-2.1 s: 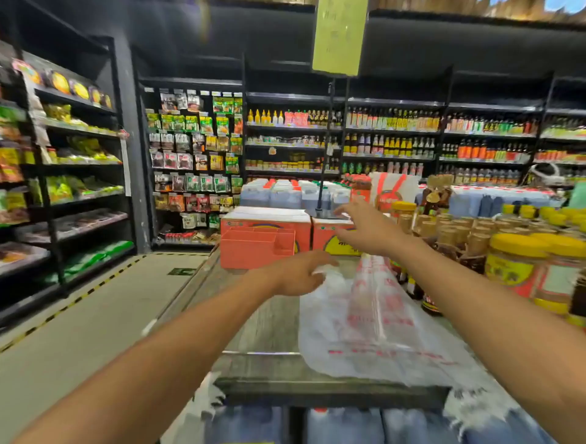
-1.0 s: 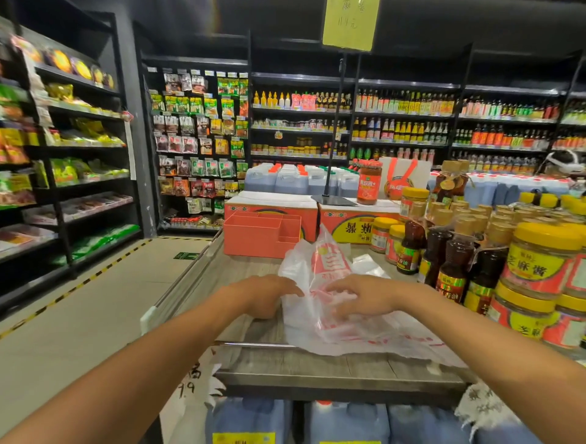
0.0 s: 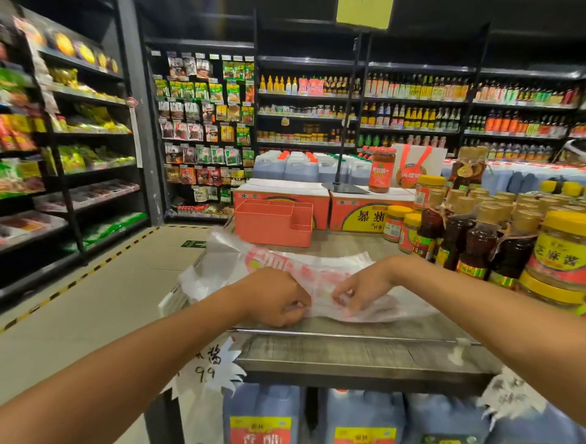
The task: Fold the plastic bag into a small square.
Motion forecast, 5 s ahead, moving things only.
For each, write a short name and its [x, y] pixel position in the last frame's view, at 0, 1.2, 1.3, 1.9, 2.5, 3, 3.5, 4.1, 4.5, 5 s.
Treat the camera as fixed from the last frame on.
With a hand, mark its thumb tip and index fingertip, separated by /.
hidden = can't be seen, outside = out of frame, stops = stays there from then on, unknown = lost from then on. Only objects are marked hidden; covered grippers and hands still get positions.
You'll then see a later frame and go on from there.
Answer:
white plastic bag with red print: [311, 279] [310, 270] [311, 271] [316, 272] [312, 273] [312, 270] [324, 272] [317, 272] stops
white plastic bag with red print: [330, 309] [321, 301] stops
left hand: [303, 308]/[299, 310] [300, 283]/[296, 264] [302, 282]/[297, 264] [303, 246]/[296, 260] [258, 264]/[258, 265] [214, 249]/[225, 247] [302, 290]/[308, 285] [280, 276]/[280, 253] [250, 266]/[252, 262] [238, 271]/[242, 275]
right hand: [348, 311]/[334, 296] [322, 303]/[315, 279] [327, 304]/[320, 286] [345, 273]/[349, 282] [356, 271]/[353, 277] [358, 273]/[347, 270] [349, 275]/[340, 266] [338, 283]/[334, 279] stops

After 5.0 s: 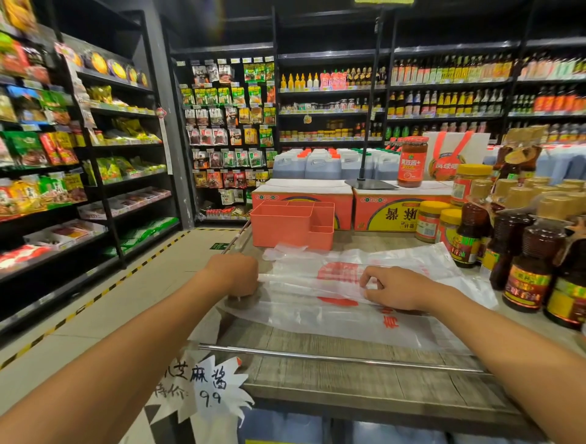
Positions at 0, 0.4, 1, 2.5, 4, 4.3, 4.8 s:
white plastic bag with red print: [339, 280] [335, 285] [340, 285] [347, 285] [345, 262] [351, 264] [349, 281]
left hand: [252, 279]/[257, 284] [297, 296]/[306, 290] [311, 294]/[311, 276] [336, 307]/[335, 279] [308, 265]/[313, 248] [330, 286]/[340, 267] [337, 297]/[339, 279]
right hand: [364, 291]/[363, 287] [351, 293]/[353, 289] [371, 301]/[358, 283] [362, 307]/[355, 283] [383, 275]/[369, 262] [381, 278]/[369, 260] [360, 298]/[357, 278]

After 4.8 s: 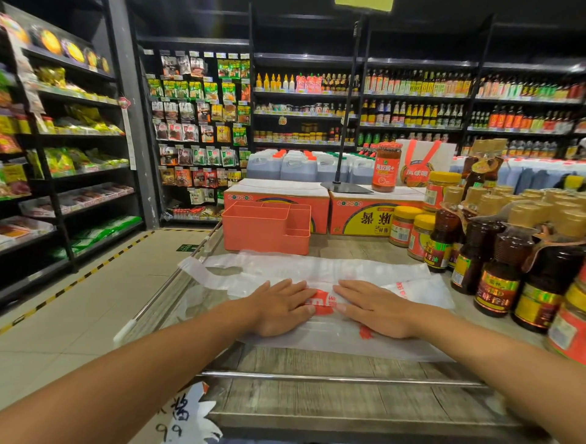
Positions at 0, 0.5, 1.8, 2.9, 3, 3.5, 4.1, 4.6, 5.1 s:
white plastic bag with red print: [327, 288] [332, 296] [330, 280] [322, 292] [323, 291] [317, 287] [313, 267] [342, 202] [362, 226]
left hand: [315, 306]/[316, 286] [304, 302]/[306, 283] [293, 273]/[301, 258] [307, 300]/[304, 279] [307, 300]/[304, 278] [310, 304]/[307, 288] [301, 257]/[310, 244] [298, 206]/[264, 195] [357, 253]/[367, 245]
right hand: [339, 306]/[334, 284] [362, 295]/[371, 277] [371, 281]/[357, 276] [338, 312]/[333, 284] [336, 313]/[333, 284] [321, 297]/[336, 290] [318, 270]/[328, 277] [332, 170]/[332, 179] [348, 168]/[345, 172]

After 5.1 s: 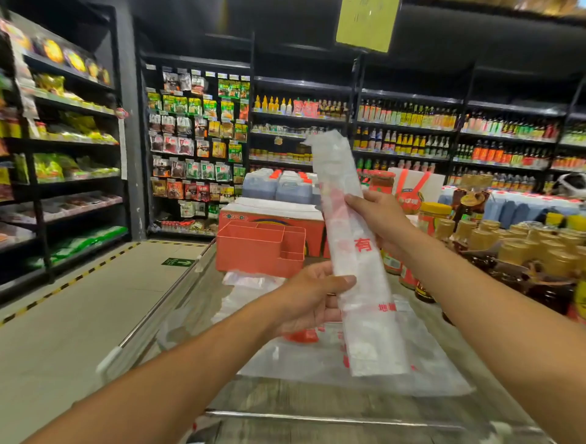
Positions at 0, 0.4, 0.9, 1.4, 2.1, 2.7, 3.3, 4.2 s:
white plastic bag with red print: [359, 256] [353, 325] [351, 323] [347, 322] [353, 315] [355, 309] [341, 309] [340, 306]
left hand: [354, 283]/[364, 276] [341, 346]/[352, 340] [341, 340]/[355, 331] [316, 312]/[325, 299] [343, 356]/[324, 348] [339, 340]/[336, 344] [339, 340]/[335, 349] [346, 351]/[347, 323]
right hand: [347, 198]/[343, 201] [348, 282]/[353, 287] [373, 311]/[348, 299] [371, 338]/[355, 335] [363, 332]/[368, 346] [362, 329]/[368, 334] [356, 330]/[357, 311] [356, 331]/[350, 322]

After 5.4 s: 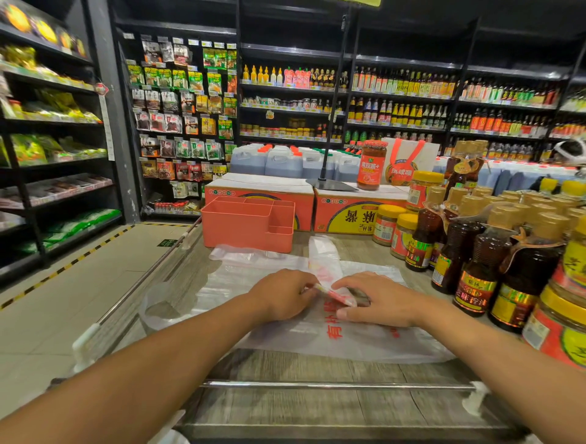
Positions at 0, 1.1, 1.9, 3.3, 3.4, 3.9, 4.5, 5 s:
white plastic bag with red print: [330, 276] [326, 277] [325, 291] [331, 298] [332, 299] [333, 289] [325, 267] [326, 275]
left hand: [313, 290]/[315, 291] [311, 292]/[310, 291] [306, 301]/[314, 284] [306, 295]/[320, 293] [305, 297]/[318, 294] [318, 292]/[322, 290] [310, 267]/[307, 278] [314, 285]/[323, 270]
right hand: [338, 310]/[331, 286] [343, 288]/[342, 278] [332, 301]/[329, 290] [328, 265]/[327, 282] [330, 260]/[326, 283] [355, 284]/[329, 280] [335, 274]/[328, 272] [332, 277]/[337, 258]

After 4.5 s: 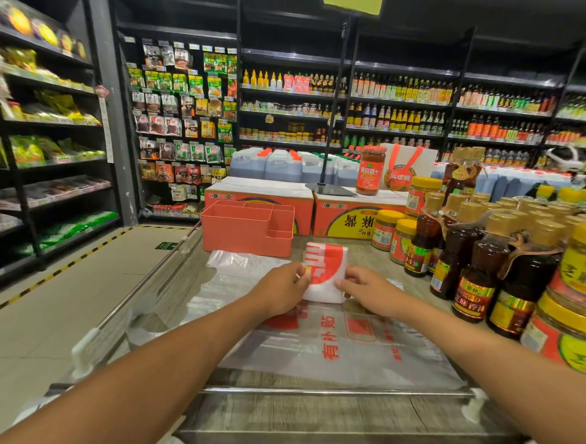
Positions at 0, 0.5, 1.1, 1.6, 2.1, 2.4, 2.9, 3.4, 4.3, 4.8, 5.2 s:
white plastic bag with red print: [325, 273] [326, 281] [318, 286] [316, 283] [316, 274] [311, 255] [302, 241] [304, 241] [304, 241] [304, 241] hidden
white plastic bag with red print: [309, 327] [309, 327] [309, 327] [309, 327] [309, 327] [309, 327] [309, 327] [309, 327] [303, 309] [301, 297] [301, 260]
left hand: [310, 273]/[306, 283] [313, 290]/[322, 275] [317, 304]/[318, 280] [316, 304]/[314, 279] [313, 308]/[298, 278] [312, 308]/[298, 279] [313, 309]/[298, 279] [311, 305]/[297, 275] [245, 362]/[256, 325] [233, 340]/[247, 322] [224, 222]/[226, 230]
right hand: [335, 279]/[328, 278] [332, 282]/[336, 263] [322, 301]/[323, 277] [321, 300]/[319, 275] [323, 286]/[314, 276] [318, 263]/[312, 257] [310, 250]/[302, 246] [320, 257]/[313, 251] [348, 372]/[329, 310] [349, 316]/[349, 320] [377, 237]/[366, 236]

